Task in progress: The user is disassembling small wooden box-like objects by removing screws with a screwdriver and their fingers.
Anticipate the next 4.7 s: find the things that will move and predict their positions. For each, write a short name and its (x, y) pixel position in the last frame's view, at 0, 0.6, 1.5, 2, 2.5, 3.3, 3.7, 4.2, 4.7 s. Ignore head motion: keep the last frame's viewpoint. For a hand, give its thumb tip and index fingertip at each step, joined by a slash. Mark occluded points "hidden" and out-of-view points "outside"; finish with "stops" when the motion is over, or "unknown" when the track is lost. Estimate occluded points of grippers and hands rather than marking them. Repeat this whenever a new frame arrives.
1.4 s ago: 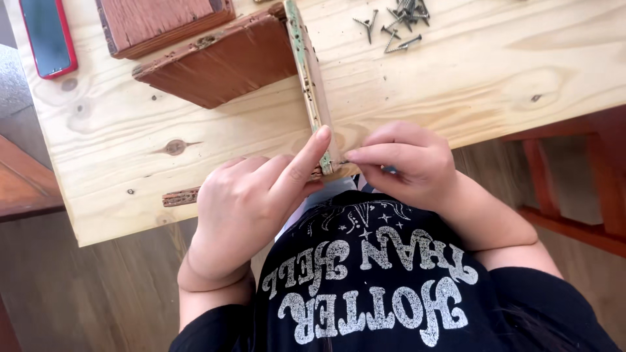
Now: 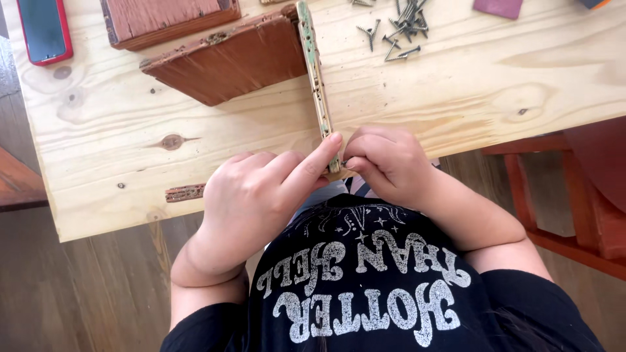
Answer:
orange and dark blue screwdriver: (595, 3) (595, 3) (595, 3) outside (550, 44) (470, 147) (479, 150) (471, 139) (473, 130)
right hand: (353, 163)/(348, 161) (352, 169)/(346, 159) (375, 136)/(371, 148) outside unknown

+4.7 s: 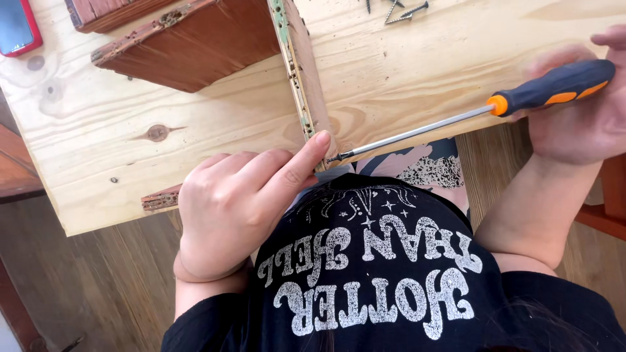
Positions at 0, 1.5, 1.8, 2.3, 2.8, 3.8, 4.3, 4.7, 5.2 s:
orange and dark blue screwdriver: (486, 109) (495, 109) (485, 120) (481, 115) (476, 107) (478, 122) (480, 113) (477, 115) (485, 117)
dark metal screw: (334, 158) (331, 164) (323, 169) (321, 171) (319, 173) (319, 176) (329, 169) stops
left hand: (306, 155)/(322, 133) (285, 157)/(320, 136) (286, 158)/(318, 140) (268, 165)/(317, 146) (269, 169)/(316, 148) (274, 171)/(319, 152) (284, 173)/(324, 150) (283, 171)/(325, 149) (276, 172)/(324, 149)
right hand: outside/(585, 52) (623, 84)/(603, 42) outside/(595, 66) (614, 90)/(576, 67) (622, 84)/(568, 60) (618, 93)/(566, 79) (604, 97)/(585, 63) (605, 90)/(573, 69) (625, 86)/(578, 77)

